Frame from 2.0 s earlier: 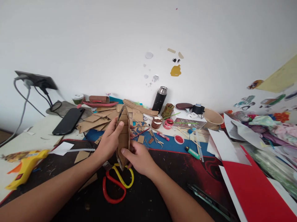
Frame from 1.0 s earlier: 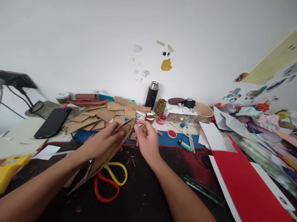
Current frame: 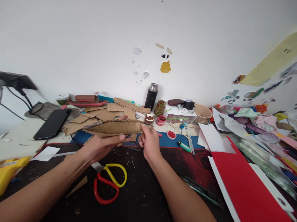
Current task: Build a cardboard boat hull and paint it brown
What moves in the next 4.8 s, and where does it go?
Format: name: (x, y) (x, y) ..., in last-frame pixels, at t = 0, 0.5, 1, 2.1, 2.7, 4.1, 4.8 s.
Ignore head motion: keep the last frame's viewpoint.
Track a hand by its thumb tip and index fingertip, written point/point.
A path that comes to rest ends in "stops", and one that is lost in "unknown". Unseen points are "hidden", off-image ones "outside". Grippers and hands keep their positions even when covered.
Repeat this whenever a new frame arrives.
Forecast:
cardboard boat hull: (114, 129) (106, 123) (102, 121) (103, 122) (104, 121) (106, 123) (106, 123)
pointed cardboard deck piece with lines: (115, 128) (108, 122) (104, 120) (106, 121) (108, 121) (110, 123) (120, 125)
left hand: (125, 133)/(127, 119) (118, 122)/(115, 113) (114, 120)/(111, 111) (117, 122)/(116, 114) (117, 121)/(119, 120) (118, 120)/(119, 122) (117, 119)/(118, 119)
right hand: (142, 121)/(146, 133) (132, 127)/(134, 134) (132, 128)/(131, 129) (130, 131)/(132, 131) (129, 135)/(131, 136) (125, 138)/(128, 136) (127, 134)/(131, 137)

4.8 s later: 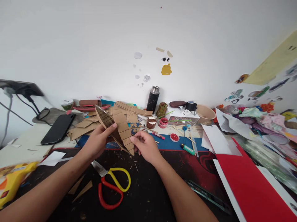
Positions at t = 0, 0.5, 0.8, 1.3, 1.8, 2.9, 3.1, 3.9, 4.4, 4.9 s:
cardboard boat hull: (110, 128) (118, 139) (114, 140) (115, 144) (111, 139) (108, 134) (109, 131) (110, 135) (113, 139) (112, 138)
pointed cardboard deck piece with lines: (123, 129) (130, 137) (122, 145) (122, 146) (119, 152) (119, 149) (114, 154) (120, 146) stops
left hand: (119, 123)/(121, 123) (121, 126)/(122, 126) (124, 129)/(122, 129) (116, 124)/(123, 128) (123, 128)/(118, 127) (109, 121)/(114, 125) (111, 123)/(115, 125) (118, 131)/(120, 126) (120, 129)/(121, 128) (117, 127)/(119, 127)
right hand: (130, 137)/(134, 141) (131, 134)/(133, 141) (122, 142)/(126, 148) (124, 143)/(127, 149) (118, 145)/(124, 152) (119, 144)/(124, 151) (115, 149)/(120, 155) (119, 144)/(122, 150) (120, 144)/(122, 151) (120, 142)/(124, 150)

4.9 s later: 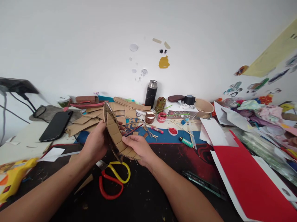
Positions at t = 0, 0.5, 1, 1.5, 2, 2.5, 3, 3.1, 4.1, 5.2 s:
cardboard boat hull: (110, 133) (108, 131) (109, 131) (107, 130) (111, 128) (113, 127) (103, 122) (98, 121) (107, 129) (107, 130)
pointed cardboard deck piece with lines: (118, 139) (118, 138) (118, 139) (118, 140) (120, 140) (122, 138) (114, 135) (109, 129) (116, 129) (116, 134)
left hand: (114, 122)/(117, 122) (112, 123)/(116, 121) (113, 122)/(117, 122) (114, 122)/(114, 121) (117, 124)/(115, 119) (122, 125)/(117, 119) (114, 120)/(106, 117) (112, 118)/(104, 116) (115, 124)/(113, 122) (118, 124)/(116, 118)
right hand: (118, 136)/(123, 144) (119, 135)/(124, 143) (118, 136)/(122, 145) (117, 137)/(123, 144) (120, 136)/(124, 143) (123, 135)/(126, 142) (116, 139)/(121, 146) (114, 141)/(120, 149) (117, 137)/(122, 150) (120, 132)/(119, 151)

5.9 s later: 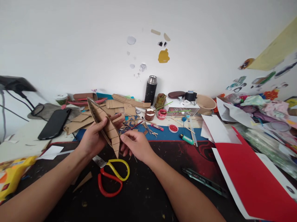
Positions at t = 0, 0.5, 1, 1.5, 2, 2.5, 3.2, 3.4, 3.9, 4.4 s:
cardboard boat hull: (101, 125) (106, 132) (112, 137) (110, 134) (104, 130) (108, 129) (106, 128) (106, 127) (109, 128) (108, 129)
pointed cardboard deck piece with lines: (110, 128) (111, 134) (117, 140) (117, 136) (116, 136) (118, 138) stops
left hand: (110, 116)/(115, 116) (114, 118)/(121, 119) (119, 123)/(121, 122) (116, 120)/(117, 122) (111, 119)/(109, 121) (115, 122)/(112, 122) (107, 115)/(112, 119) (106, 113)/(112, 117) (118, 121)/(114, 122) (119, 125)/(115, 124)
right hand: (119, 136)/(120, 141) (115, 144)/(112, 136) (118, 139)/(114, 134) (119, 138)/(122, 139) (120, 132)/(123, 139) (118, 135)/(123, 144) (118, 137)/(123, 145) (118, 137)/(123, 145) (119, 134)/(124, 142) (117, 138)/(124, 144)

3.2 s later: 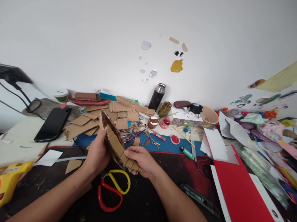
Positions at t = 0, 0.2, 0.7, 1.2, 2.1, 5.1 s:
left hand: (113, 127)/(116, 129) (113, 126)/(117, 128) (124, 135)/(119, 132) (124, 137)/(119, 134) (123, 136)/(119, 135) unknown

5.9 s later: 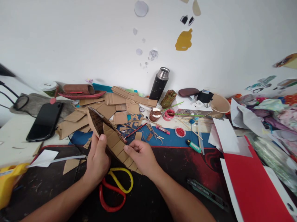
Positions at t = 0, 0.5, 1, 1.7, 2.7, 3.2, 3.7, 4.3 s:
cardboard boat hull: (105, 137) (107, 136) (113, 138) (112, 137) (107, 138) stops
pointed cardboard deck piece with lines: (119, 150) (119, 149) (123, 154) (123, 154) (115, 147) (115, 145) (114, 144) (115, 140)
left hand: (104, 131)/(109, 130) (112, 134)/(111, 133) (122, 140)/(117, 137) (122, 141)/(118, 137) (114, 137)/(111, 133) (110, 132)/(114, 133) (111, 134)/(113, 134) (119, 136)/(118, 135)

